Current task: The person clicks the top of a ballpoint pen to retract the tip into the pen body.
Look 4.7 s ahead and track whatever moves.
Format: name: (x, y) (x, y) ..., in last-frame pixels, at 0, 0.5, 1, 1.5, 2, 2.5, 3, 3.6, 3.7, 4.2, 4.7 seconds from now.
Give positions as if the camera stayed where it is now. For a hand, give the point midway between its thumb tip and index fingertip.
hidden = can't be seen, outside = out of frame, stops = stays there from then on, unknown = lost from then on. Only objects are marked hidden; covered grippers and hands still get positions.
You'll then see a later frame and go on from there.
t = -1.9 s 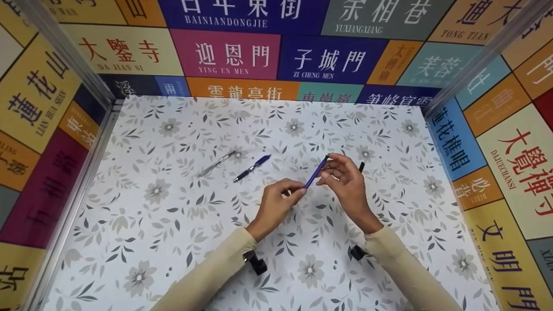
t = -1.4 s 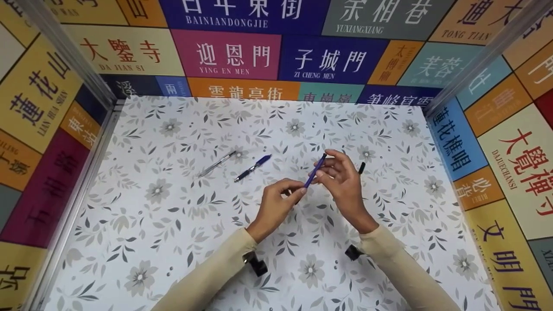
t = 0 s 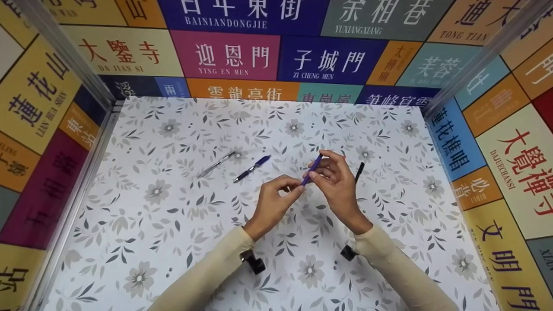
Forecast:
blue pen with black grip: (311, 170) (312, 171) (309, 173) (305, 172) (306, 172) (298, 169) (293, 169) (289, 170) (289, 171) (287, 173) (286, 175)
left hand: (310, 183) (309, 183) (309, 184) (308, 184) (307, 185) (300, 182) (295, 179) (290, 178) (290, 179) (286, 180) (284, 181)
right hand: (320, 160) (320, 161) (320, 162) (320, 160) (323, 159) (336, 158) (343, 162) (354, 170) (356, 171) (363, 174) (370, 177)

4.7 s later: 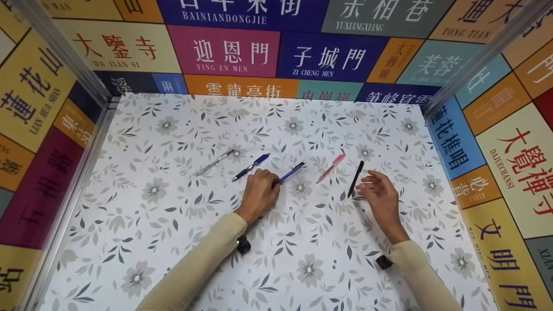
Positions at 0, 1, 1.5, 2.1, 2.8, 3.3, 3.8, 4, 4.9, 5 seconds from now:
left hand: (284, 179) (289, 176) (303, 175) (320, 174) (332, 171) (334, 169) (332, 170) (331, 171) (330, 176) (328, 177)

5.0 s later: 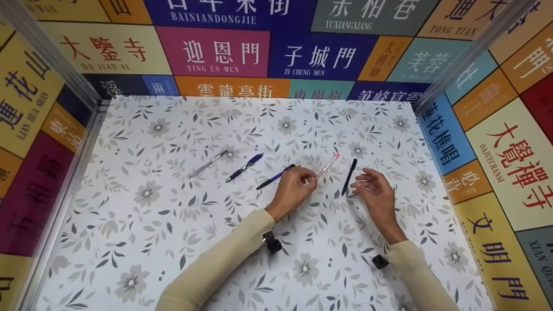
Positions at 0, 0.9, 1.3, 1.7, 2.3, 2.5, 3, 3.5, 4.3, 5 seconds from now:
red and clear pen: (324, 168) (318, 177) (317, 178) (317, 178) (314, 179) (313, 178) (309, 177) (304, 174) (300, 175) (302, 170)
left hand: (321, 176) (314, 186) (313, 187) (313, 188) (310, 190) (310, 190) (306, 191) (302, 190) (300, 187) (301, 185)
right hand: (364, 173) (350, 172) (340, 171) (334, 169) (328, 167) (326, 167) (321, 165) (313, 166) (309, 163) (312, 160)

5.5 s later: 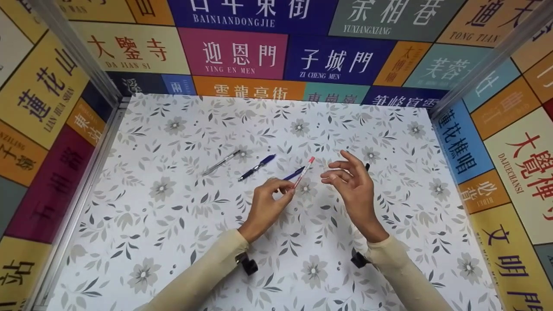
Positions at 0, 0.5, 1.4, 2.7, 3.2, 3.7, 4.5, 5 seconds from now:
red and clear pen: (302, 175) (289, 171) (253, 167) (244, 163) (238, 169) stops
left hand: (301, 185) (285, 181) (254, 173) (247, 167) (283, 175) (304, 178) (324, 183) (334, 184)
right hand: (341, 160) (346, 164) (357, 169) (365, 170) (365, 170) (368, 171) (395, 179) (401, 181)

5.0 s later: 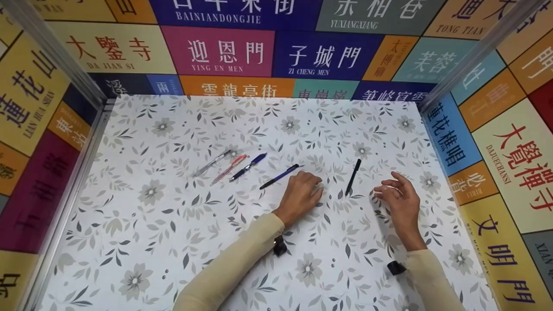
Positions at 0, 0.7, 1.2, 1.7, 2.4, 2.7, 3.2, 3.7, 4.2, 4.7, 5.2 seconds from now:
black pen: (353, 177) (353, 177) (353, 177) (355, 167) (352, 174) (351, 174) (345, 177) (332, 180) (320, 183) (320, 184) (324, 186)
left hand: (326, 181) (342, 181) (352, 181) (355, 179) (352, 180) (349, 181) (343, 181) (336, 180) (325, 178) (318, 180) (318, 184)
right hand: (392, 176) (392, 179) (389, 182) (384, 184) (387, 182) (386, 180) (378, 180) (367, 178) (359, 176) (352, 175) (343, 173)

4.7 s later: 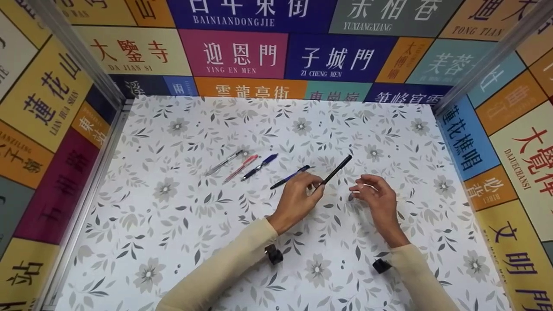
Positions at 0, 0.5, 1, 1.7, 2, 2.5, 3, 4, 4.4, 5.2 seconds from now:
left hand: (328, 181) (329, 185) (330, 189) stops
right hand: (364, 177) (355, 175) (354, 170) (352, 165) (352, 166) (350, 168) (346, 169) stops

